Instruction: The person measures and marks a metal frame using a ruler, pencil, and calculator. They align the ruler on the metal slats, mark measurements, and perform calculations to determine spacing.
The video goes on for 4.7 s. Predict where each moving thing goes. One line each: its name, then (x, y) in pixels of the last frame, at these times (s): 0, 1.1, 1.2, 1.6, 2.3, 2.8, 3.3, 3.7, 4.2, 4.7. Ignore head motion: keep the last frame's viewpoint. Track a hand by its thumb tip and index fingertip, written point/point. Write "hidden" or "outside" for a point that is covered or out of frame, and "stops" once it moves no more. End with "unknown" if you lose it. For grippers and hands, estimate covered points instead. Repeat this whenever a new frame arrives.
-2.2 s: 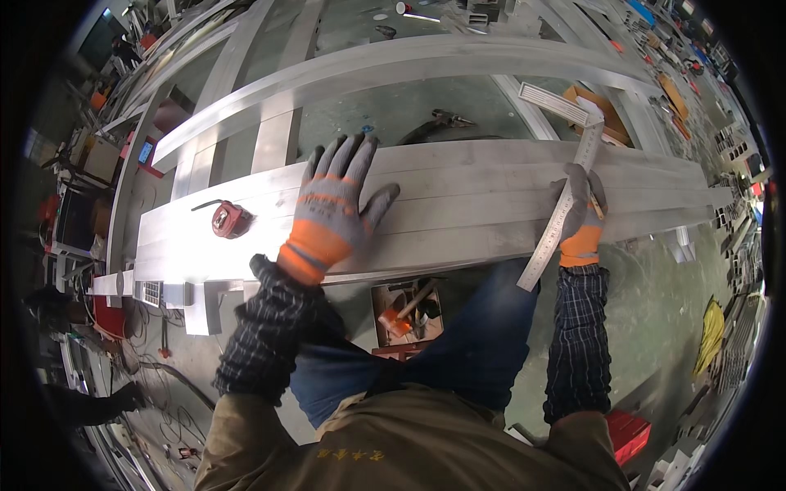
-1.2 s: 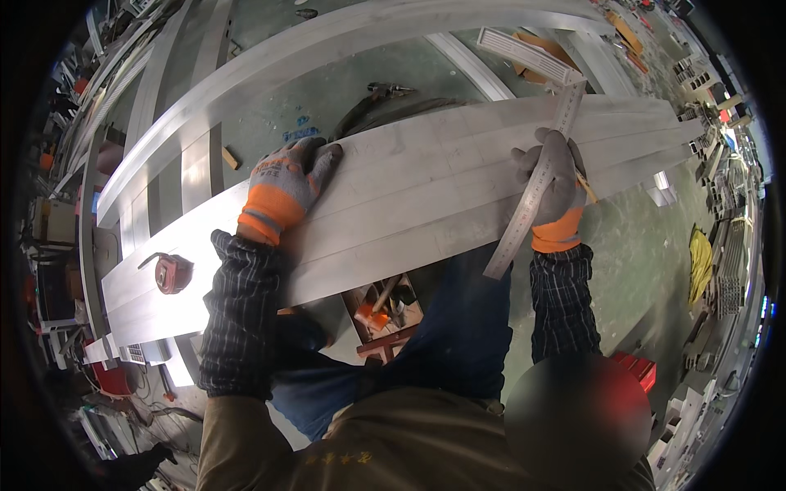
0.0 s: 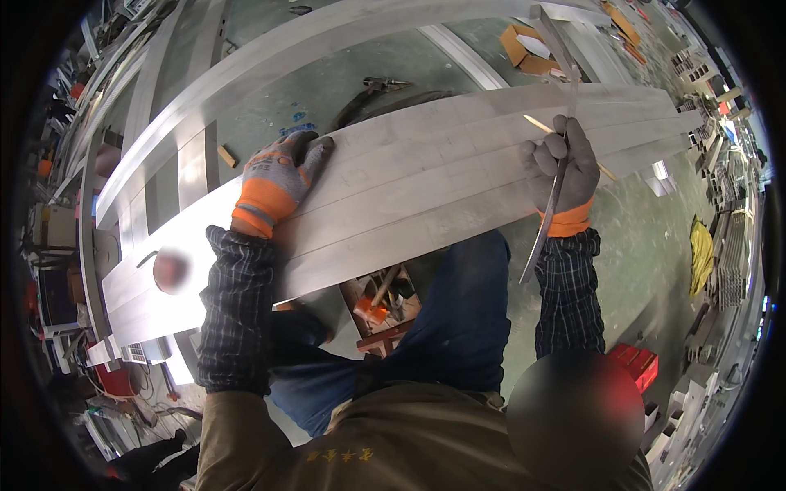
steel L-shaped square ruler: (561, 168) (445, 223) (425, 243) (359, 232) (400, 200) (404, 198) stops
yellow wooden pencil: (570, 147) (486, 239) (470, 275) (436, 350) (475, 318) (482, 316) (480, 317) (480, 318) (482, 317) (542, 241)
left hand: (325, 146)/(307, 137) (384, 141)/(368, 81) (361, 173)/(348, 123) (289, 157)/(278, 129) (344, 130)/(332, 112) (345, 129)/(338, 108) stops
right hand: (575, 125)/(559, 122) (443, 212)/(424, 196) (425, 245)/(406, 231) (406, 335)/(393, 318) (439, 299)/(426, 288) (444, 297)/(433, 281) (446, 298)/(431, 292) (447, 297)/(433, 288) (450, 298)/(436, 286) (527, 234)/(522, 210)

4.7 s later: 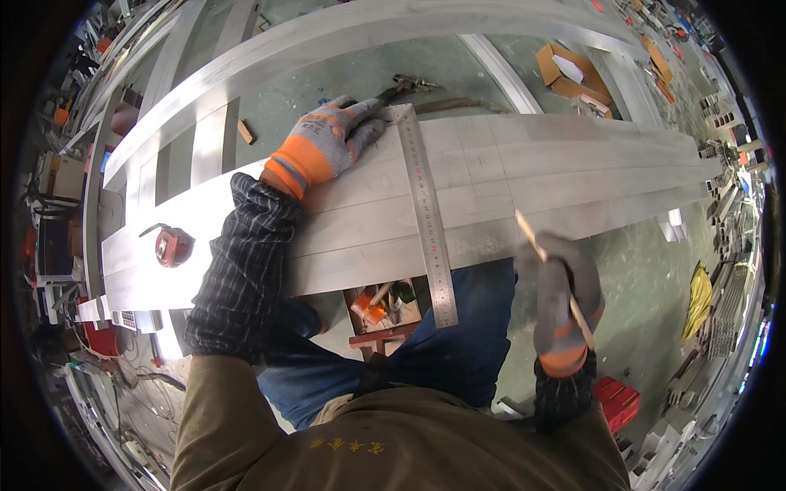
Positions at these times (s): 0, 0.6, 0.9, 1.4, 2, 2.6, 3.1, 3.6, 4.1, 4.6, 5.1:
steel L-shaped square ruler: (427, 211) (433, 211) (434, 211) (433, 211) (433, 210) (433, 210) (428, 210) (405, 213) (406, 211) (398, 207) (390, 207)
yellow wooden pencil: (556, 279) (479, 142) (472, 143) (474, 145) (487, 152) (539, 135) (591, 187) (565, 187) (584, 187) (592, 186) (598, 187)
left hand: (377, 128)/(375, 104) (380, 129)/(379, 103) (381, 129)/(378, 100) (382, 128)/(380, 102) (382, 130)/(379, 103) (383, 126)/(378, 104) (377, 125)/(377, 103) (357, 130)/(358, 105) (365, 115)/(356, 107) (357, 104)/(355, 105) (350, 101)/(354, 102)
right hand: (544, 270)/(542, 244) (456, 139)/(449, 128) (450, 137)/(446, 132) (451, 139)/(444, 134) (466, 141)/(452, 148) (527, 114)/(517, 102) (570, 176)/(568, 154) (552, 166)/(548, 150) (575, 166)/(563, 154) (581, 166)/(573, 153) (592, 170)/(581, 154)

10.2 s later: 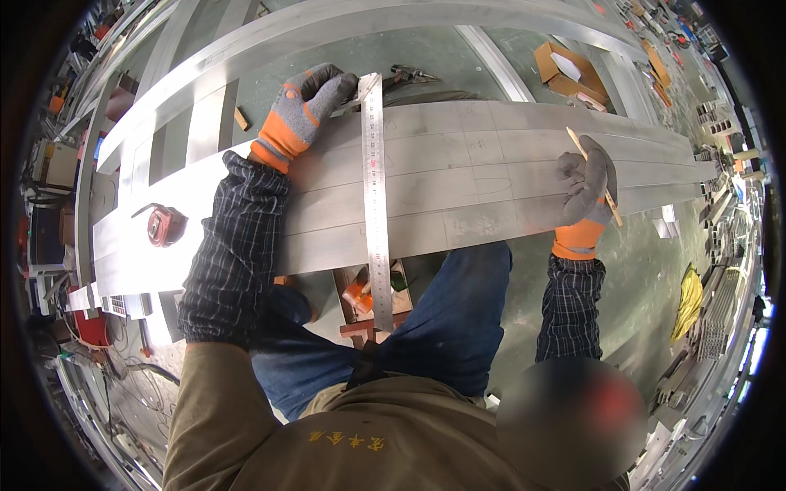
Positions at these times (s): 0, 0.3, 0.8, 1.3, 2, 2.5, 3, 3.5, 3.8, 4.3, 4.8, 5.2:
steel L-shaped square ruler: (375, 196) (377, 196) (375, 196) (379, 203) (388, 208) (388, 208) (384, 214) (383, 213) (385, 212) (385, 214) (383, 214) (379, 215)
yellow wooden pencil: (596, 176) (601, 176) (600, 176) (562, 168) (503, 150) (497, 163) (488, 155) (493, 144) (488, 140) (495, 157) (487, 163) (584, 161)
left hand: (342, 81)/(351, 84) (345, 80)/(353, 84) (344, 79)/(353, 86) (354, 90)/(358, 95) (362, 94)/(362, 100) (364, 95)/(363, 98) (365, 96)/(363, 98) (365, 96)/(361, 97) (375, 99)/(366, 99) (374, 100)/(366, 99) (373, 98)/(365, 98) (368, 97)/(360, 98)
right hand: (591, 160)/(583, 140) (604, 161)/(589, 137) (600, 161)/(584, 137) (544, 152)/(536, 123) (482, 165)/(483, 113) (481, 178)/(486, 126) (477, 177)/(482, 126) (481, 169)/(493, 119) (475, 172)/(486, 125) (487, 174)/(490, 120) (469, 174)/(478, 123) (561, 147)/(563, 119)

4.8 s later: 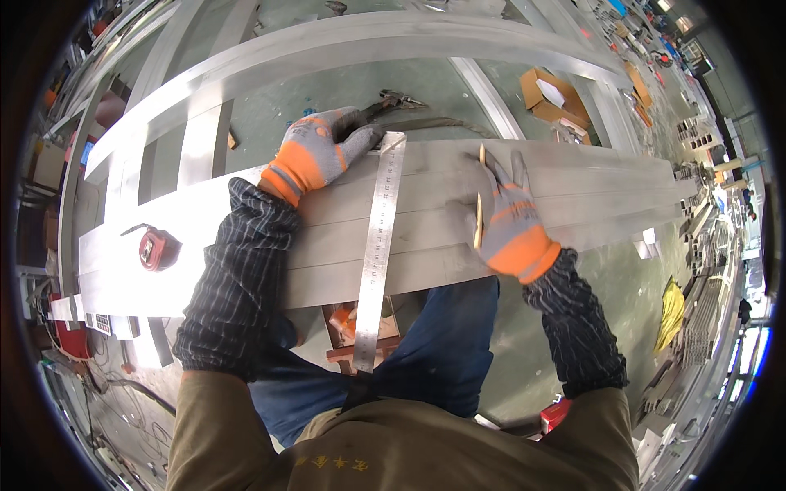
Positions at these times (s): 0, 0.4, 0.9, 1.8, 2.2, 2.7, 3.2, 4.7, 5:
steel L-shaped square ruler: (378, 247) (375, 248) (347, 246) (348, 246) (359, 245) (363, 247) (365, 246) stops
yellow wooden pencil: (480, 198) (571, 196) (560, 216) (552, 216) (558, 216) (560, 217) (561, 216) (527, 241) (529, 242)
left hand: (373, 132)/(363, 130) (368, 131)/(359, 129) (346, 135)/(345, 138) (346, 137)/(346, 138) (353, 136)/(351, 139) (356, 134)/(350, 140) (355, 132)/(352, 140) stops
right hand: (462, 208)/(473, 159) (551, 184)/(553, 156) (555, 199)/(549, 177) (543, 200)/(539, 182) (543, 199)/(544, 182) (546, 198)/(547, 182) (546, 199)/(545, 181) (500, 229)/(501, 222) (509, 228)/(504, 224)

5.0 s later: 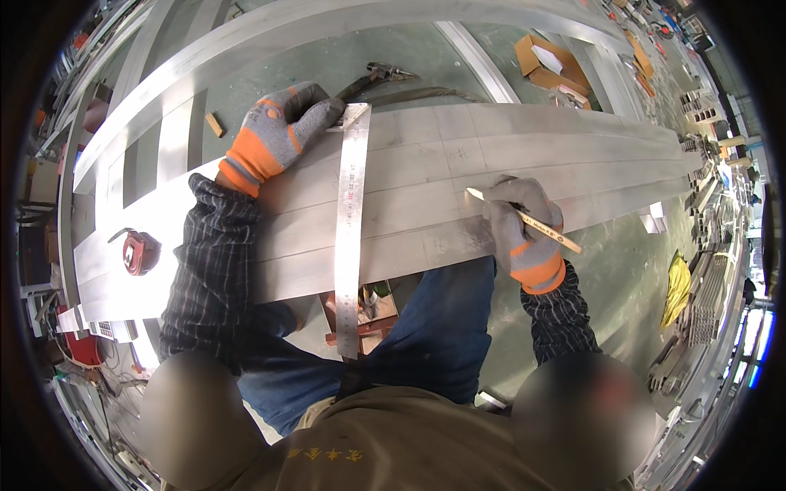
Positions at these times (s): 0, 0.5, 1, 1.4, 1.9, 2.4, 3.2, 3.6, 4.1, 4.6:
yellow wooden pencil: (524, 218) (529, 218) (532, 218) (534, 218) (546, 221) (568, 202) (573, 189) stops
right hand: (502, 203)/(495, 199) (505, 200)/(500, 197) (506, 201)/(500, 200) (509, 194)/(503, 195) (519, 192)/(515, 194) (553, 178)/(552, 161) (565, 162)/(554, 147) (561, 166)/(553, 152) (568, 166)/(556, 145) (573, 165)/(560, 143)

